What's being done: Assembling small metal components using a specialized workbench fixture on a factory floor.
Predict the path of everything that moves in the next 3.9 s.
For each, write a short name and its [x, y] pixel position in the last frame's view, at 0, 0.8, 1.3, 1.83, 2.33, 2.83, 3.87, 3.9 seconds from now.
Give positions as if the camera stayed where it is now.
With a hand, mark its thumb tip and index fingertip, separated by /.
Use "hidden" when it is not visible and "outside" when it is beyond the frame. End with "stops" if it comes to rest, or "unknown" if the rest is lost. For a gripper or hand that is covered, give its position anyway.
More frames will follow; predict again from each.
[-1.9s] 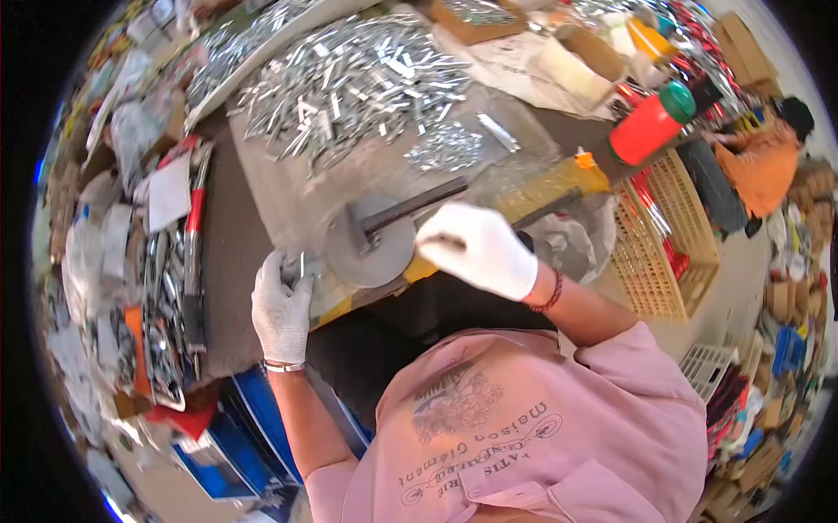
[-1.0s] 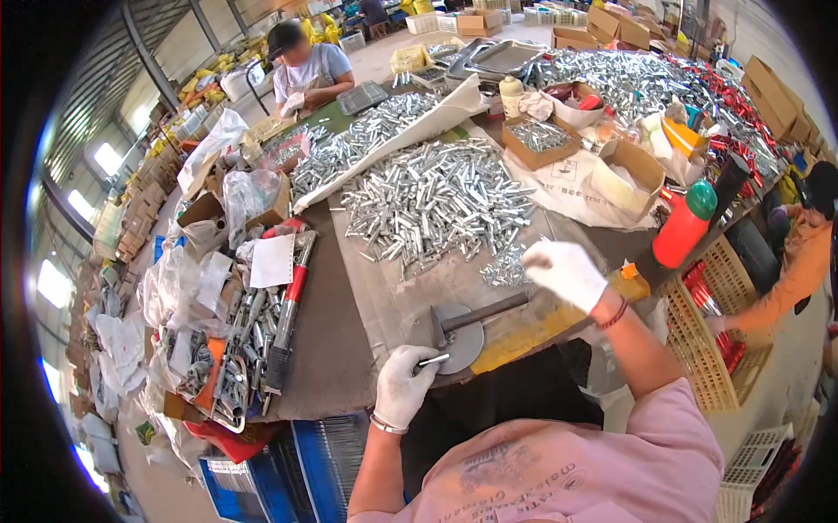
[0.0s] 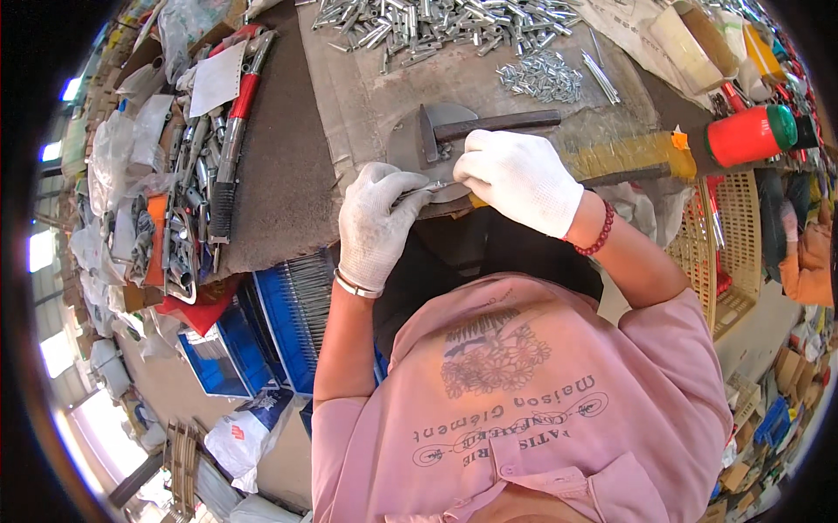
hammer with dark handle: [478, 126] [478, 126] [478, 126] [478, 126] [478, 126] [478, 126] [510, 179] [506, 170]
silver metal socket: [427, 188] [427, 193] [426, 196] [445, 177] [417, 196] [424, 191] [437, 186] [440, 183]
thin metal rod: [449, 184] [472, 181] [472, 185] [468, 184] [465, 183] [461, 182] hidden hidden
left hand: [424, 197]/[420, 185] [421, 202]/[423, 190] [421, 204]/[422, 194] [431, 192]/[431, 183] [419, 199]/[417, 194] [422, 197]/[418, 189] [430, 193]/[428, 189] [439, 185]/[438, 183]
right hand: [471, 176]/[471, 176] [591, 92]/[591, 86] [578, 100]/[582, 96] [460, 175]/[463, 174] [438, 194]/[443, 187] [482, 142]/[476, 129] [511, 194]/[492, 171] [524, 187]/[508, 155]

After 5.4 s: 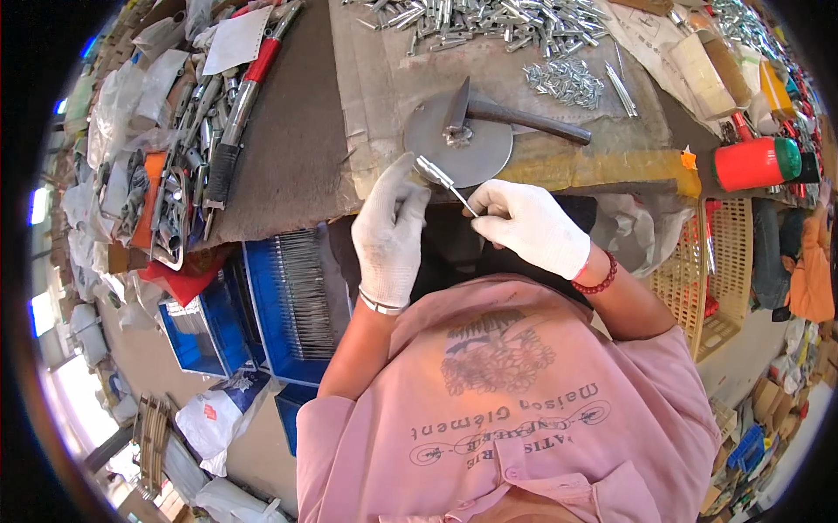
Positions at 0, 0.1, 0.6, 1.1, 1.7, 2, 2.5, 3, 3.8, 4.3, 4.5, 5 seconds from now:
hammer with dark handle: [507, 116] [507, 116] [503, 116] [505, 161] [500, 172] [503, 140] [501, 134] stops
silver metal socket: [433, 171] [435, 172] [441, 174] [439, 173] [437, 174] [439, 176] [441, 174] [425, 186] [270, 333] hidden hidden hidden
thin metal rod: [463, 201] [463, 203] [484, 170] [477, 171] [471, 172] [480, 170] [469, 209] [453, 235] [283, 316] hidden hidden hidden
left hand: [418, 199]/[409, 165] [425, 207]/[418, 177] [433, 181]/[434, 170] [430, 183]/[428, 173] [432, 184]/[430, 174] [431, 184]/[429, 175] [425, 193]/[420, 168] [433, 213]/[409, 178] [279, 316]/[272, 317] [272, 293]/[272, 295] [222, 273]/[219, 267] [325, 143]/[293, 113]
right hand: [479, 227]/[473, 215] [478, 229]/[472, 221] [512, 148]/[516, 134] [525, 187]/[500, 152] [521, 196]/[484, 166] [519, 168]/[500, 125] [484, 232]/[479, 218] [463, 261]/[457, 247] [502, 174]/[482, 154] [502, 195]/[483, 174] [486, 201]/[473, 188] [617, 96]/[625, 89]

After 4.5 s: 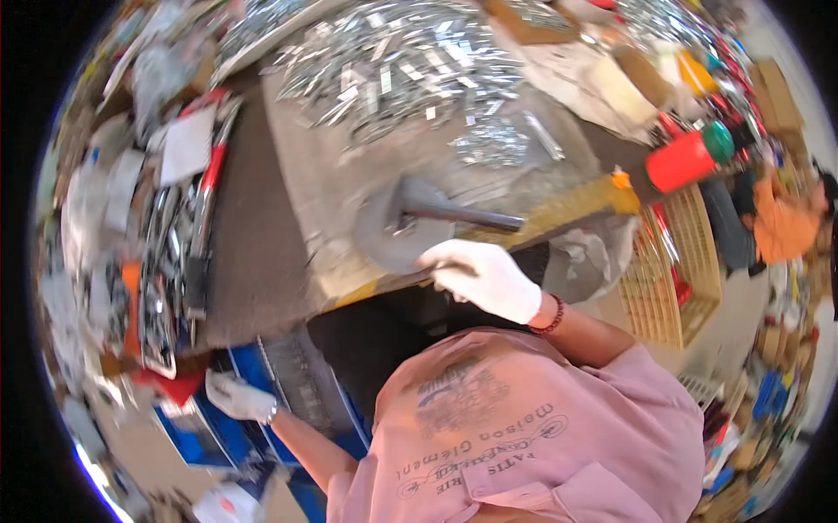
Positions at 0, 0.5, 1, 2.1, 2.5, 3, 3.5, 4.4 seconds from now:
bunch of silver metal sockets: hidden hidden hidden hidden hidden hidden [320, 62] [318, 80]
left hand: [212, 376]/[208, 370] [284, 246]/[249, 222] [295, 250]/[260, 224] [302, 255]/[266, 232] [303, 242]/[254, 225] [313, 239]/[263, 224] [234, 132]/[236, 116] [299, 74]/[297, 76]
right hand: [438, 277]/[425, 267] [540, 138]/[547, 128] [551, 134]/[547, 122] [341, 35]/[341, 17] [339, 34]/[335, 23] [343, 42]/[347, 27] [312, 46]/[321, 45] [302, 65]/[317, 59]

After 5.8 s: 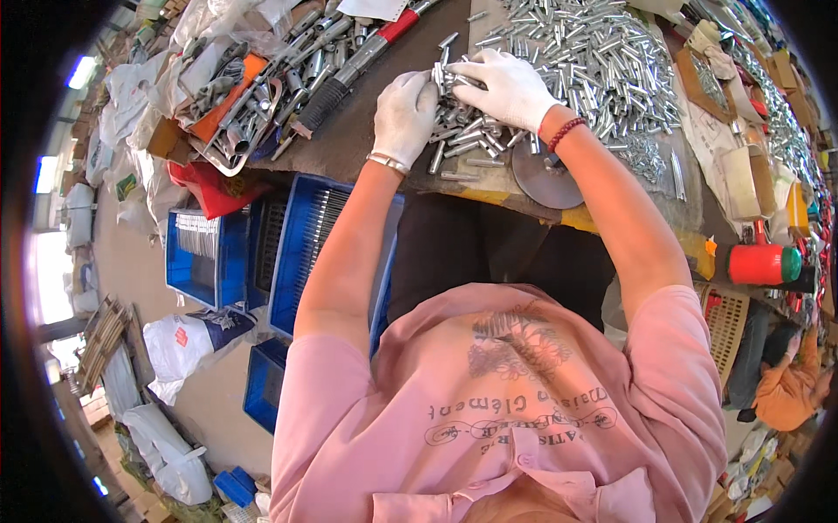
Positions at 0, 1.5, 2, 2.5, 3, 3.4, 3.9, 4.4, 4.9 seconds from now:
silver metal socket: hidden hidden hidden hidden [432, 154] [520, 180] [532, 182] [535, 183] [538, 184]
left hand: [429, 90]/[428, 86] [404, 117]/[401, 83] [460, 165]/[456, 147] [439, 170]/[444, 152] [443, 161]/[446, 150] [517, 180]/[521, 167] [529, 186]/[529, 175] [529, 186]/[530, 179] [522, 184]/[535, 178]
right hand: [456, 94]/[453, 76] [471, 71]/[467, 67] [563, 208]/[561, 201] [681, 189]/[683, 190] [711, 220]/[712, 214] [648, 208]/[647, 199] [571, 196]/[569, 195] [569, 190]/[568, 191] [563, 186]/[562, 188]

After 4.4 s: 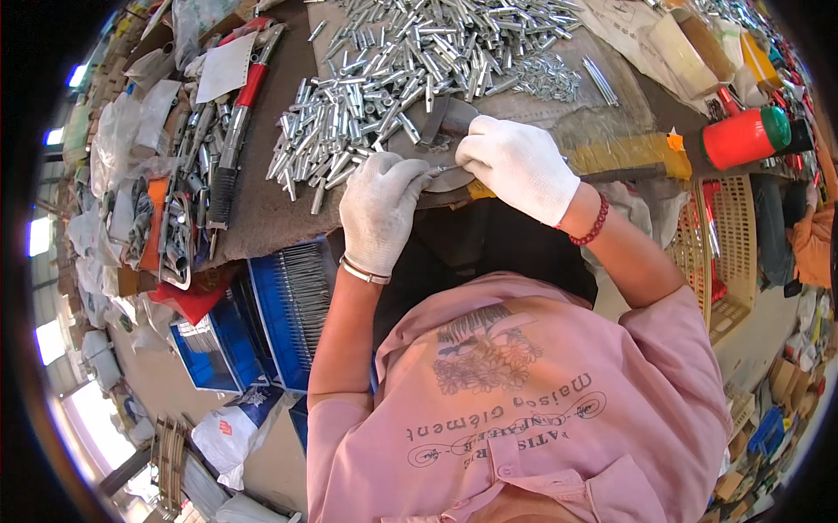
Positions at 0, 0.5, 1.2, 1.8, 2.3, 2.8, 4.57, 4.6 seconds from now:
hammer with dark handle: [466, 126] [466, 126] [466, 126] [466, 126] [466, 126] [466, 126] [490, 158] [479, 170]
thin metal rod: [449, 169] [449, 167] [467, 162] [467, 163] hidden hidden [476, 157] [481, 154]
right hand: [471, 159]/[471, 160] [461, 159]/[462, 161] [582, 101]/[583, 97] [576, 103]/[582, 99] [457, 166]/[458, 160] [458, 166]/[457, 160] [516, 184]/[482, 160] [515, 188]/[481, 166]

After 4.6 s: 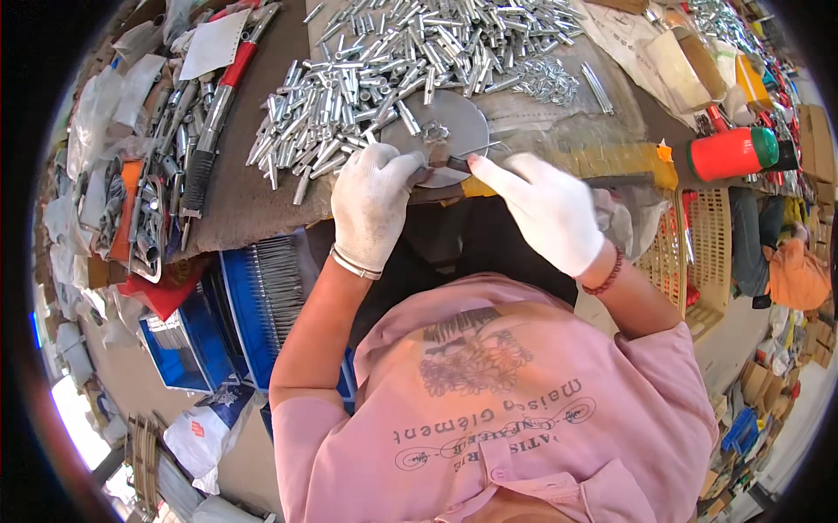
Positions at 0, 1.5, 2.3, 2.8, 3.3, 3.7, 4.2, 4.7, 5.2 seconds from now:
hammer with dark handle: [474, 167] [486, 134] stops
silver metal socket: [423, 167] [372, 189] hidden hidden hidden hidden hidden hidden hidden
thin metal rod: [474, 152] [413, 238] hidden hidden hidden hidden hidden hidden hidden
silver metal socket: hidden hidden hidden hidden [411, 126] [420, 164] [424, 166] [423, 172] [426, 173]
thin metal rod: hidden hidden hidden hidden hidden [608, 76] [540, 110] [448, 167] [447, 171]
left hand: [412, 173]/[417, 159] [389, 214]/[357, 180] [278, 301]/[270, 305] [310, 169]/[314, 146] [392, 126]/[409, 115] [409, 170]/[413, 165] [422, 171]/[414, 168] [417, 178]/[413, 170] [416, 181]/[415, 171]
right hand: [508, 188]/[477, 163] [449, 232]/[429, 203] [464, 171]/[445, 143] [450, 209]/[435, 202] [603, 103]/[605, 101] [615, 96]/[621, 95] [593, 97]/[590, 90] [475, 166]/[475, 164] [468, 165]/[465, 162]

